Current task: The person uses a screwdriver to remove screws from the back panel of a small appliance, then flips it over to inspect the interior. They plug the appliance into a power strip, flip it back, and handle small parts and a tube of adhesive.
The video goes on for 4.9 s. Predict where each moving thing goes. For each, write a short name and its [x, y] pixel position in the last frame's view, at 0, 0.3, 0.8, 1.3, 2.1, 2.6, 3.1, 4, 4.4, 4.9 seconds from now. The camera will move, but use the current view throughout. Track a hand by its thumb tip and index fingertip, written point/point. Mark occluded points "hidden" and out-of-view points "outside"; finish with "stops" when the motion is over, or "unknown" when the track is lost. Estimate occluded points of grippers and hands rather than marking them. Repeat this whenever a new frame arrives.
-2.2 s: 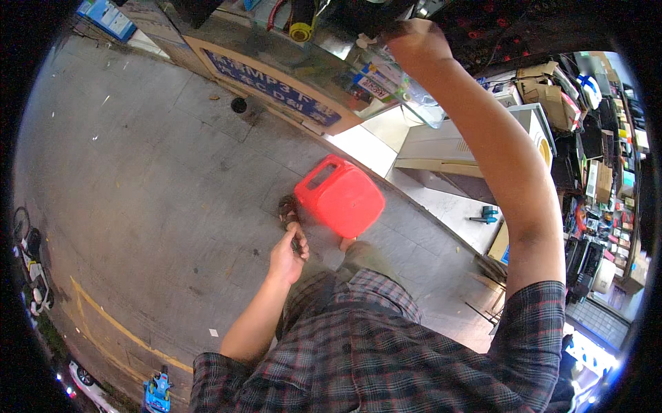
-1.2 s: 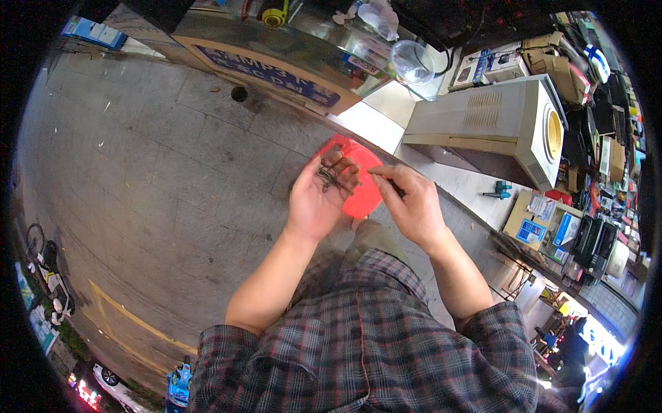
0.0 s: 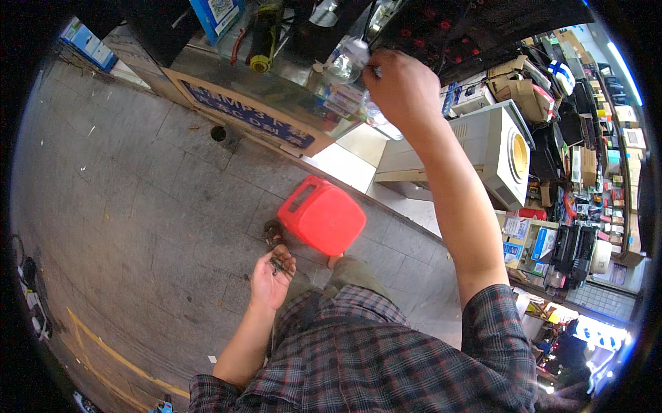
bunch of dark screws and small parts: [279, 266] [276, 267] [291, 277] [310, 271] [241, 218] [279, 147] [268, 159] [278, 146] [278, 168] [279, 197]
crumpled white tissue: [356, 51] [388, 183] [332, 314] hidden hidden [353, 269] stops
round clear plastic lid: [342, 68] [342, 68] [342, 68] [342, 68] [342, 68] [342, 68] [342, 68] [313, 122] [310, 142] [423, 153]
left hand: [268, 254]/[282, 252] [267, 254]/[281, 253] [282, 266]/[291, 264] [300, 260]/[312, 260] [236, 202]/[247, 204] [274, 131]/[291, 135] [261, 144]/[278, 146] [272, 121]/[293, 125] [293, 142]/[303, 148] [296, 177]/[309, 178]
right hand: [369, 70]/[378, 68] [407, 195]/[414, 181] [350, 320]/[342, 312] [391, 272]/[401, 267] [300, 110]/[330, 79] [335, 106]/[312, 121] [335, 108]/[312, 122] [312, 145]/[302, 160] [303, 179]/[317, 185] [414, 181]/[415, 180]

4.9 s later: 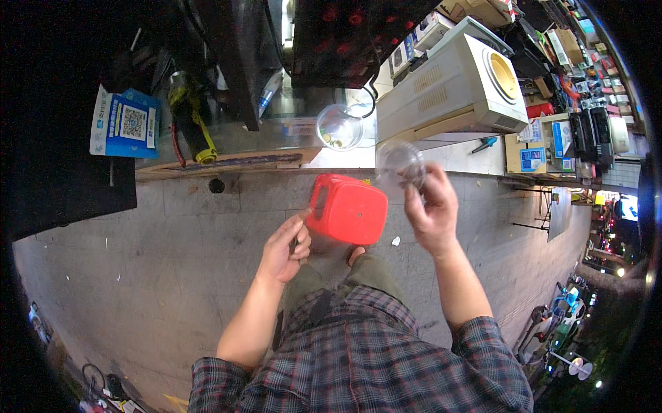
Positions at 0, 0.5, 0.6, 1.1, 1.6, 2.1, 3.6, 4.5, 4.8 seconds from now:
round clear plastic lid: [399, 165] [338, 126] [336, 127] [339, 129] [332, 130] stops
white and blue adhesive tube: [270, 93] [270, 93] [270, 93] [270, 93] [270, 93] [270, 93] [258, 207] [188, 336] [187, 339]
red-handled pliers: [175, 141] [175, 141] [175, 141] [175, 141] [175, 141] [175, 141] [175, 141] [176, 130] [188, 188]
left hand: [298, 221]/[310, 213] [306, 155]/[335, 170] [307, 144]/[333, 166] [317, 136]/[334, 166] [323, 138]/[326, 165] [313, 150]/[328, 167] [244, 304]/[257, 311] [185, 321]/[200, 323] [186, 326]/[203, 326]
right hand: [404, 187]/[404, 184] [356, 155]/[358, 148] [353, 157]/[355, 149] [329, 152]/[332, 101] [327, 155]/[310, 114] [325, 152]/[308, 108] [272, 237]/[282, 226] [188, 158]/[193, 151] [207, 211]/[221, 209]

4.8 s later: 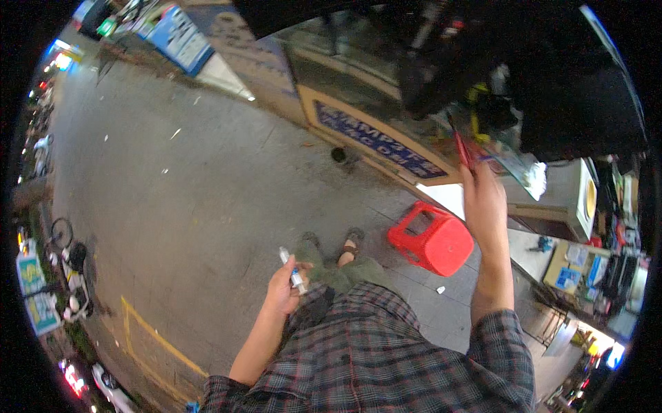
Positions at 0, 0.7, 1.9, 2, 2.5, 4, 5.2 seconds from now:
white and blue adhesive tube: [293, 272] [211, 248] [121, 92] [122, 86] [146, 15] outside outside
red-handled pliers: [461, 147] [201, 237] [156, 70] [161, 64] [205, 29] outside outside
left hand: [288, 258]/[306, 267] [217, 241]/[228, 244] [129, 95]/[131, 94] [130, 89]/[131, 89] [152, 19]/[152, 22] outside outside
right hand: [465, 172]/[467, 178] [216, 235]/[230, 251] [159, 65]/[161, 73] [162, 61]/[165, 68] [205, 30]/[206, 34] outside outside

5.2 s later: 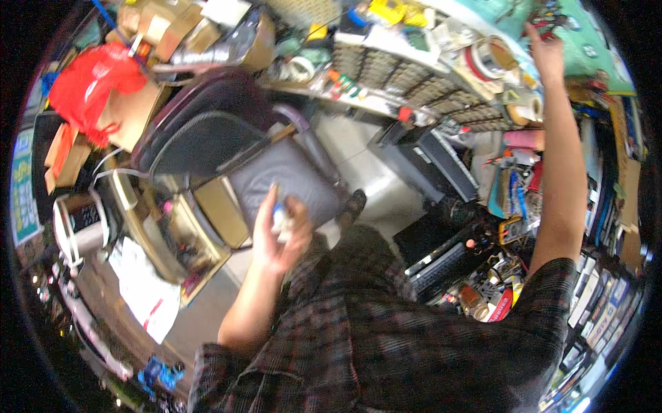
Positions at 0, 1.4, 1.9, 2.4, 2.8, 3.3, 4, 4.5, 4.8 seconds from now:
bunch of dark screws and small parts: hidden [343, 214] [356, 192] [366, 181] [380, 197] [346, 281] [366, 338] [387, 348] [396, 346]
white and blue adhesive tube: [280, 220] [478, 146] hidden hidden hidden hidden hidden hidden hidden
left hand: [267, 194]/[289, 210] [340, 191]/[354, 205] [342, 167]/[365, 175] [353, 157]/[378, 160] [381, 173]/[393, 182] [363, 270]/[358, 279] [377, 336]/[372, 339] [396, 350]/[390, 350] [404, 348]/[397, 349]
right hand: [522, 26]/[543, 40] [472, 155]/[468, 157] [485, 140]/[479, 139] [471, 142]/[465, 138] [418, 205]/[402, 194] [371, 299]/[359, 289] [343, 342]/[340, 334] [351, 347]/[350, 339] [358, 346]/[357, 338]

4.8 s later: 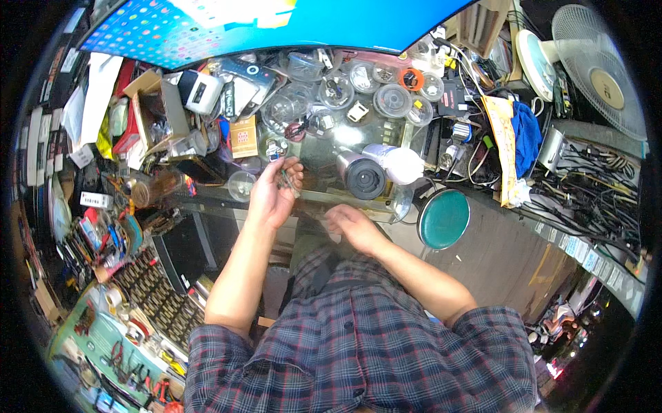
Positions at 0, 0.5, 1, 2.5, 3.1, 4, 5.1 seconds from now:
bunch of dark screws and small parts: [286, 179] [288, 197] [352, 83] [382, 67] [351, 88] [373, 86] hidden
left hand: [279, 160]/[295, 160] [286, 179]/[300, 180] [360, 69]/[371, 73] [384, 56]/[393, 54] [327, 59]/[363, 66] [349, 62]/[382, 68] [290, 177]/[283, 173]
right hand: [335, 214]/[328, 217] [364, 218]/[358, 218] [393, 210]/[386, 211] [385, 236]/[377, 237] [429, 156]/[423, 153] [371, 94]/[372, 86] [324, 163]/[328, 146]

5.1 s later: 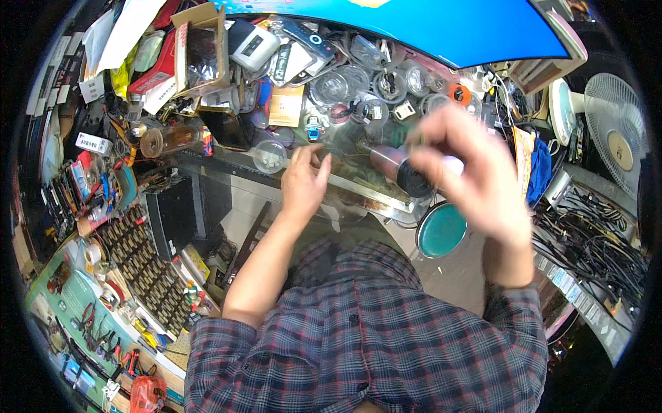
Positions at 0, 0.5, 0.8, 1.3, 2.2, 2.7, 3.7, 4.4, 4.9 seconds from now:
small green circuit piece: [417, 139] [338, 174] [333, 169] [326, 129] [329, 133] hidden hidden hidden hidden
left hand: [327, 157]/[319, 152] [333, 174]/[335, 170] [327, 163]/[330, 162] [326, 131]/[318, 130] [329, 137]/[325, 131] [340, 136]/[339, 129] [333, 143]/[331, 138] [330, 139]/[327, 129] [338, 143]/[329, 126]
right hand: [411, 155]/[417, 140] [338, 185]/[341, 175] [345, 186]/[344, 177] [342, 150]/[336, 148] [345, 131]/[341, 142] [336, 181]/[335, 187] [348, 194]/[339, 191] [352, 217]/[343, 217] [355, 244]/[348, 241]

